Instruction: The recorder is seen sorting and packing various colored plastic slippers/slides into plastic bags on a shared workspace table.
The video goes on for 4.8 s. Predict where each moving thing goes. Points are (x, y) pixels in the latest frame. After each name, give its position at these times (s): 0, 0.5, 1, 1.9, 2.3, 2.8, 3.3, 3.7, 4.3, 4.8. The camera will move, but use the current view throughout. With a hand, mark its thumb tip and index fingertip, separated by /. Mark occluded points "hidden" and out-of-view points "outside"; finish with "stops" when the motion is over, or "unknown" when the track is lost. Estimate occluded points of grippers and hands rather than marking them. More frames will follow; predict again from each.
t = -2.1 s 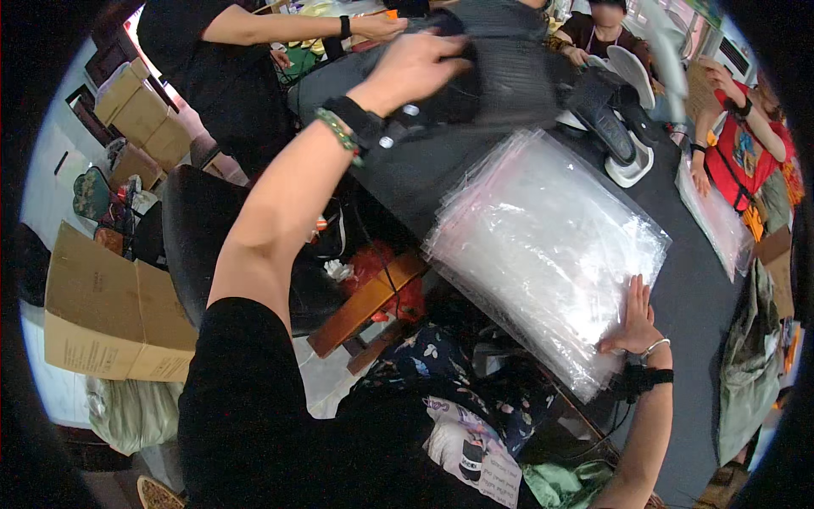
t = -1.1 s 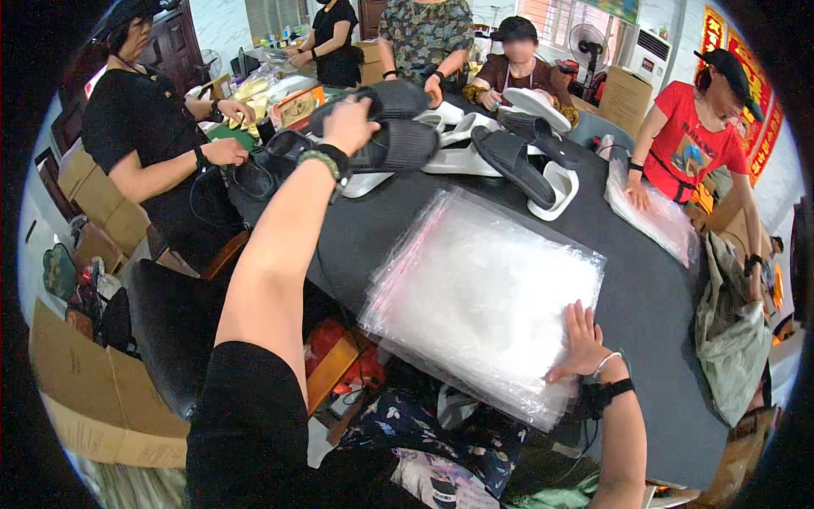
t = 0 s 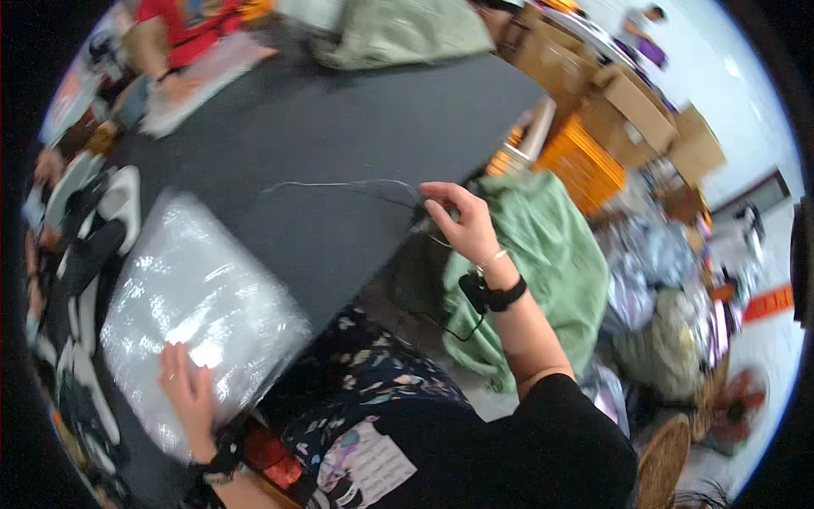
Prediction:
green woven sack: (541, 261) (532, 269) (535, 276) (532, 262) (509, 274) (504, 287) (481, 296) (488, 271) (494, 276) (510, 292)
left hand: (200, 372)/(179, 347) (188, 371)/(173, 344) (181, 367)/(167, 343) (186, 365)/(172, 340) (184, 365)/(171, 341) (183, 366)/(169, 342) (192, 367)/(176, 341) (194, 367)/(176, 340) (189, 370)/(173, 343) (188, 367)/(171, 341)
right hand: (431, 205)/(428, 188) (495, 304)/(514, 291) (441, 337)/(442, 328) (398, 332)/(397, 314) (359, 321)/(354, 311) (509, 328)/(544, 299) (537, 354)/(547, 353) (556, 227)/(554, 226) (574, 264)/(569, 266) (623, 297)/(633, 292)

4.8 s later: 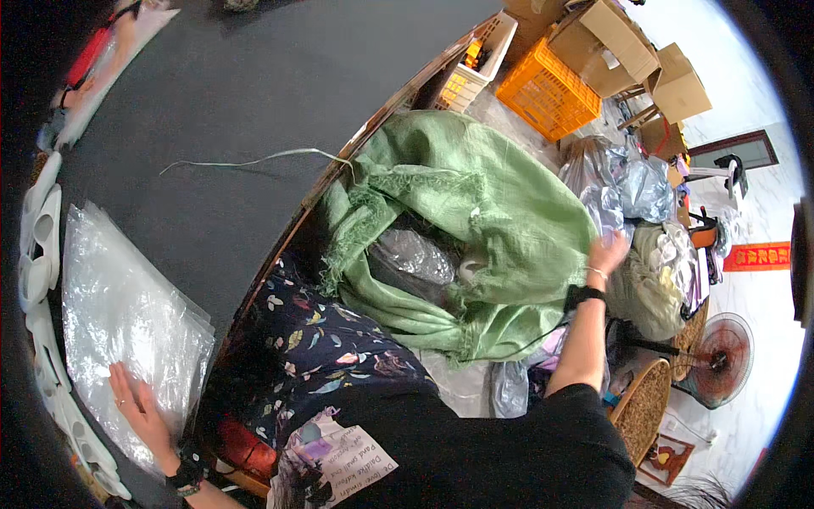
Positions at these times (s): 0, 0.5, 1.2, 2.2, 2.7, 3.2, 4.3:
green woven sack: (464, 235) (442, 208) (335, 353) (335, 353) (335, 353) (335, 353) (453, 237)
bagged black slides: (413, 261) (413, 258) (404, 260) (473, 235) outside (165, 91) (170, 129)
right hand: (603, 234)/(614, 229) (431, 268)/(458, 232) (406, 282)/(442, 245) (514, 262)/(522, 238) outside (249, 100)/(274, 54) (552, 299)/(556, 297)

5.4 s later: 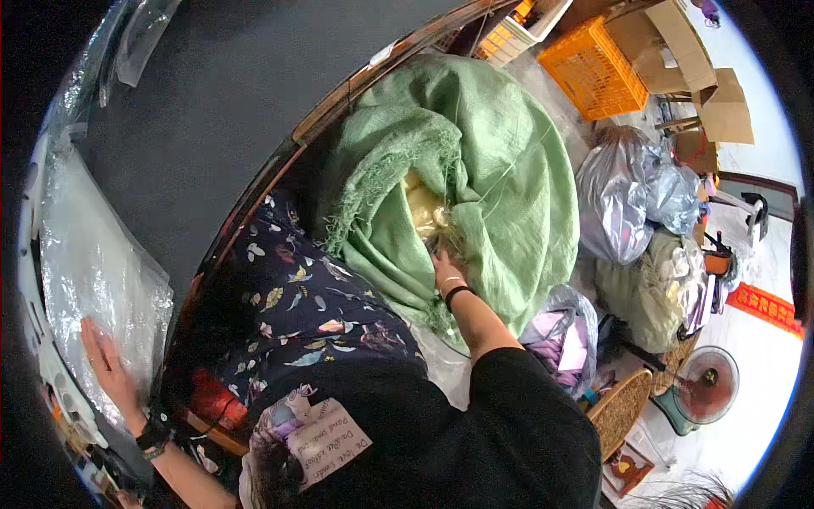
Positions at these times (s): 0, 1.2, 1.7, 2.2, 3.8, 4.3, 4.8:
green woven sack: (452, 191) (452, 191) (452, 191) (452, 191) (452, 191) (449, 191) (472, 197)
bunch of bagged pink and yellow slides: (439, 239) (460, 235) (502, 211) (666, 33) hidden hidden hidden
left hand: (102, 343)/(88, 321) (105, 340)/(87, 320) (108, 336)/(91, 317) (111, 328)/(94, 309) (115, 337)/(96, 317) (110, 341)/(92, 320) (104, 354)/(88, 333)
right hand: (441, 276)/(429, 254) (470, 242)/(474, 231) (561, 213)/(562, 203) (731, 179)/(736, 159) (612, 273)/(613, 270) (379, 214)/(378, 211) (611, 136)/(599, 139)

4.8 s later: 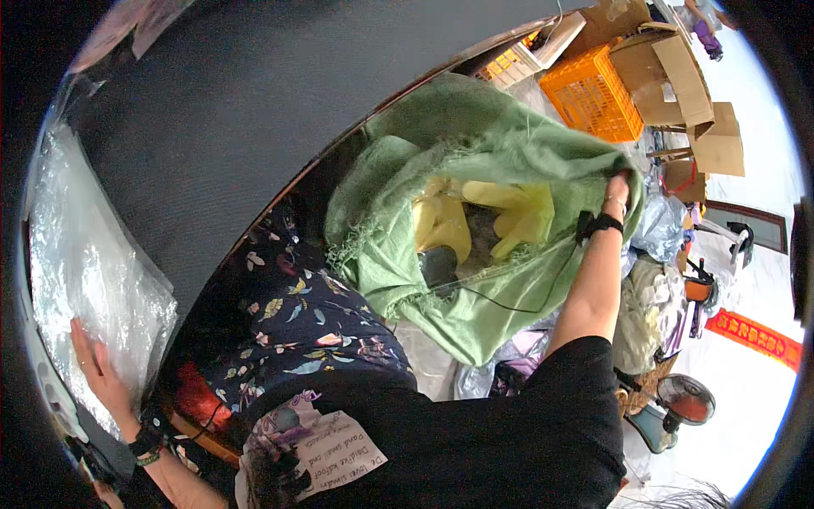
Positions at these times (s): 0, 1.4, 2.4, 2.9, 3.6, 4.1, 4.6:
green woven sack: (464, 216) (439, 201) stops
bunch of bagged yellow slides: (490, 216) (436, 217) (491, 250) hidden hidden (103, 54) (120, 23)
left hand: (91, 350)/(74, 325) (84, 366)/(70, 346) (94, 322)/(79, 304) (101, 321)/(81, 306) (103, 320)/(83, 306) (105, 316)/(86, 303) (98, 318)/(82, 299)
right hand: (604, 167)/(592, 168) (485, 180)/(489, 180) (529, 297)/(527, 284) unknown

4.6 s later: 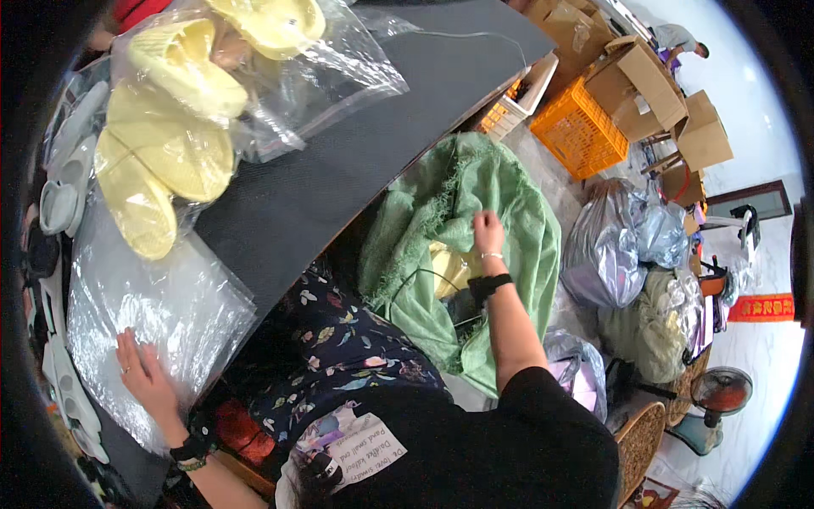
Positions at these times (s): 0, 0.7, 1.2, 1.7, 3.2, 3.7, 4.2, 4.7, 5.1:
green woven sack: (458, 255) (482, 249) (443, 250) hidden (489, 218) stops
left hand: (148, 343)/(132, 325) (132, 358)/(117, 343) (122, 377)/(108, 360) (129, 369)/(116, 354) unknown
right hand: (485, 212)/(484, 217) (448, 151)/(436, 146) (418, 225)/(426, 211) unknown

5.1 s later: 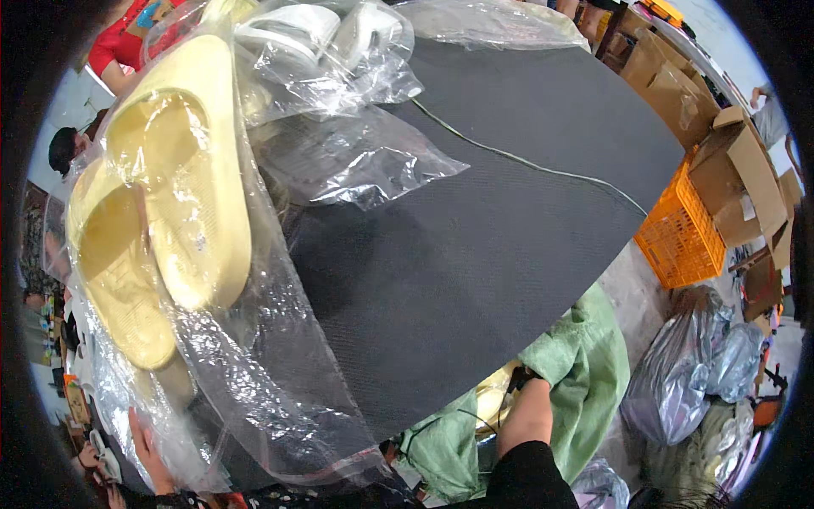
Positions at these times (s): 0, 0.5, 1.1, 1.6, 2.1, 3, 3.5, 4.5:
bunch of bagged yellow, black and white slides: hidden hidden hidden hidden hidden (652, 490) outside (63, 244)

